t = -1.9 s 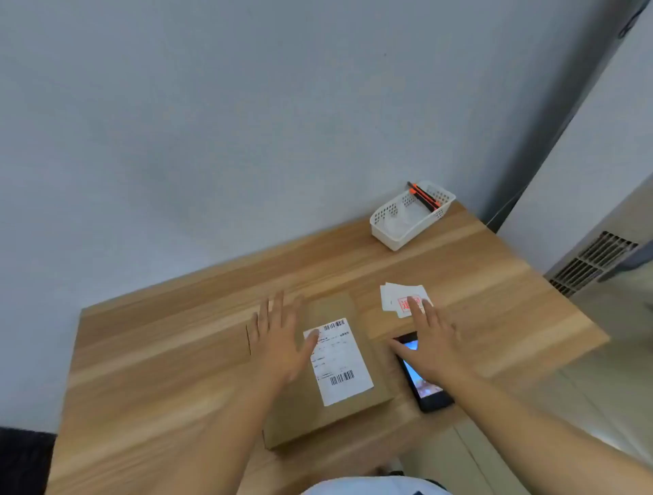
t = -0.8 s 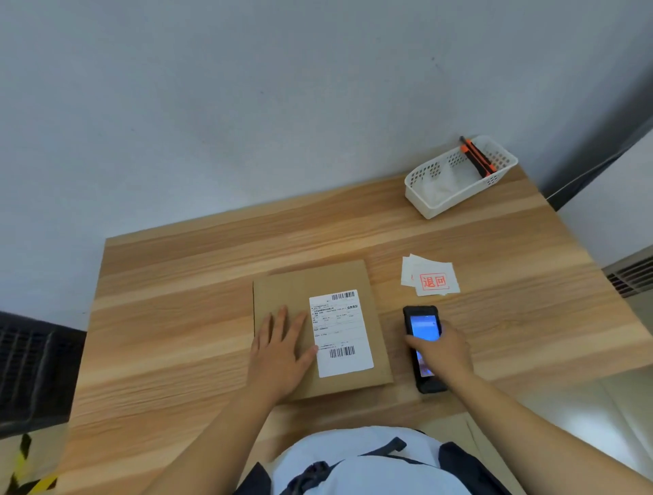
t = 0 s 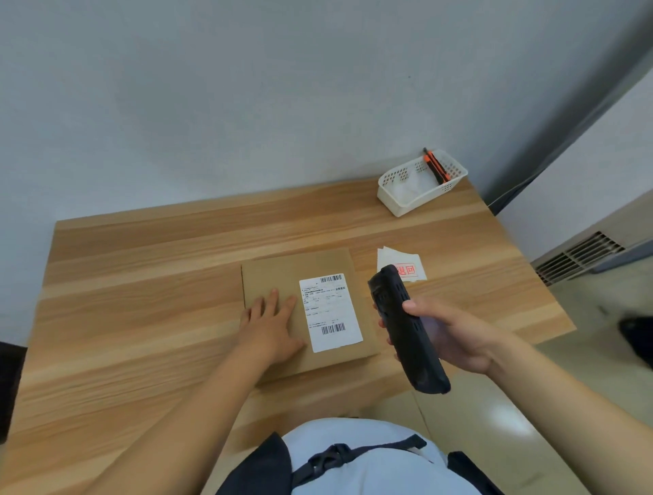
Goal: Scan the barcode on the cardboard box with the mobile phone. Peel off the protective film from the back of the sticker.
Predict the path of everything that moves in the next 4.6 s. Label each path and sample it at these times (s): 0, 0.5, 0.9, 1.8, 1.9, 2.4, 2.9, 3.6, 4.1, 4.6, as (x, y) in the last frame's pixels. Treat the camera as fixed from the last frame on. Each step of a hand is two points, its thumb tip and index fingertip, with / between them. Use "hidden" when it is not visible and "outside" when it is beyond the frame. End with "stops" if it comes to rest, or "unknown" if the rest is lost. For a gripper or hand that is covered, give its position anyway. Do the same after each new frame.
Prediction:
black mobile phone: (408, 329) (412, 350) (415, 373) (423, 330) (420, 330) (409, 332) stops
white sticker with red characters: (406, 269) (406, 269) (406, 269) (406, 269) (406, 269) (406, 269) (400, 268) (403, 271) (414, 266) (424, 272)
left hand: (305, 337)/(293, 291) (305, 339)/(292, 292) (305, 340)/(290, 292) (308, 337)/(292, 290) (311, 336)/(294, 288) (314, 332)/(295, 287) (314, 333)/(294, 286) (314, 331)/(293, 284) (392, 266)/(384, 256) (414, 266)/(412, 265)
right hand: (402, 315)/(378, 319) (386, 371)/(403, 336) (386, 389)/(411, 361) (400, 329)/(418, 318) (398, 325)/(419, 313) (388, 325)/(421, 313) (403, 278)/(401, 249) (411, 274)/(409, 257) (414, 269)/(408, 256) (438, 269)/(426, 258)

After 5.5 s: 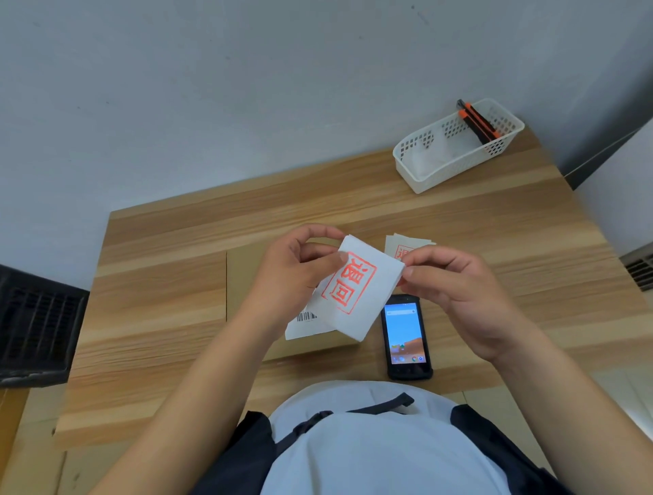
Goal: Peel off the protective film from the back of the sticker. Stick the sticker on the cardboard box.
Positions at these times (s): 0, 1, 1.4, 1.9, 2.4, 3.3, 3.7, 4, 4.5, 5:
white sticker with red characters: (352, 285) (366, 285) (348, 279) (322, 249) (311, 235) (300, 249) (286, 258) (258, 269) (248, 270) (227, 295)
translucent sticker backing film: hidden hidden (364, 263) (395, 264) (441, 173) (429, 157) stops
left hand: (344, 257)/(344, 238) (367, 268)/(369, 275) (340, 261)/(343, 267) (294, 242)/(297, 244) (283, 231)/(286, 232) (276, 239)/(273, 235) (280, 266)/(266, 236) (259, 291)/(232, 237) (208, 281)/(197, 248) (202, 304)/(201, 308)
right hand: (403, 271)/(398, 274) (373, 273)/(369, 275) (369, 268)/(366, 269) (426, 255)/(428, 249) (439, 169)/(441, 165) (348, 230)/(346, 226) (305, 248)/(297, 254) (280, 275)/(276, 273) (263, 286)/(260, 281) (250, 325)/(245, 320)

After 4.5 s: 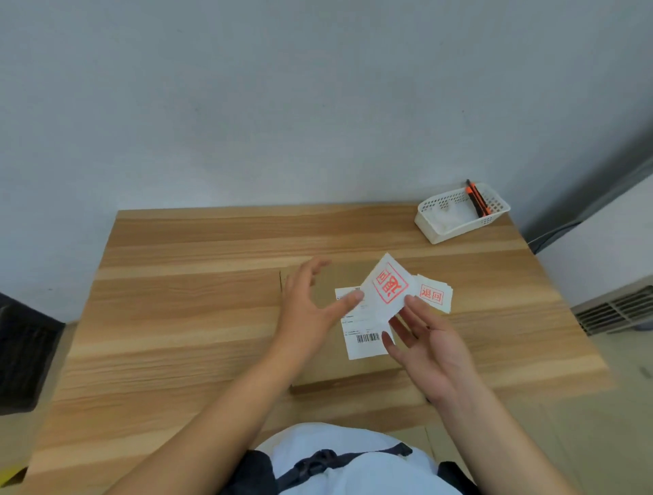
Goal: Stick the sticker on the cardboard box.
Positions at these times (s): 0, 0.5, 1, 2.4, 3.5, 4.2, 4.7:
white sticker with red characters: (389, 286) (336, 312) (316, 364) (320, 281) (313, 276) stops
left hand: (363, 291)/(337, 262) (337, 313)/(335, 316) (320, 352)/(324, 345) (298, 294)/(284, 281) (292, 289)/(277, 275) (304, 301)/(288, 274) (291, 294)/(288, 273)
right hand: (400, 301)/(397, 297) (380, 336)/(375, 330) (363, 351)/(360, 330) (341, 288)/(339, 284) (334, 284)/(338, 268) (333, 289)/(332, 266) (338, 286)/(332, 266)

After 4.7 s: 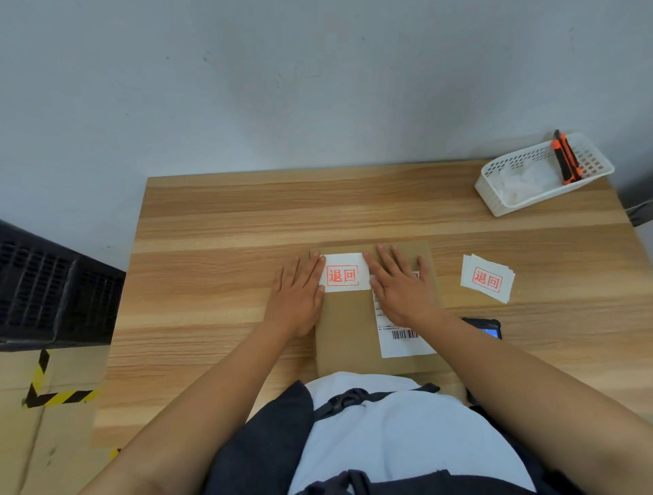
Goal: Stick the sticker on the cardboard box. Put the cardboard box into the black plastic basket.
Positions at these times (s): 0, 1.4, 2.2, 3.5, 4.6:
cardboard box with shipping label: (377, 308) (378, 306) (367, 313) outside outside
white sticker with red characters: (343, 274) outside stops
left hand: (320, 284)/(318, 256) (333, 337)/(325, 318) (333, 361)/(320, 331) outside outside
right hand: (375, 275)/(368, 250) (445, 343)/(456, 317) (427, 330)/(422, 309) outside outside

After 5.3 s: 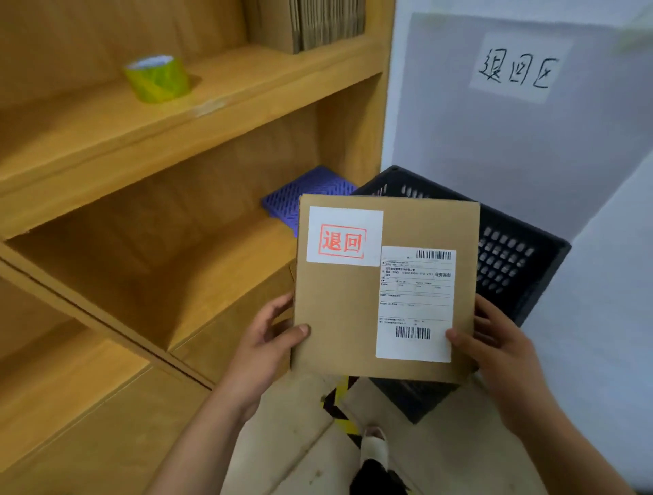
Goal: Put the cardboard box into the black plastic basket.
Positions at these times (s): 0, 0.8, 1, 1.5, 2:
cardboard box with shipping label: (386, 287) (438, 199) (439, 212) (432, 254) (425, 273)
left hand: (306, 323)/(300, 289) (379, 201)/(385, 192) (394, 200)/(394, 200) (412, 230)/(402, 241) (409, 244)/(398, 256)
right hand: (450, 327)/(465, 291) (481, 233)/(481, 222) (474, 240)/(473, 237) (464, 267)/(455, 277) (453, 285)/(451, 299)

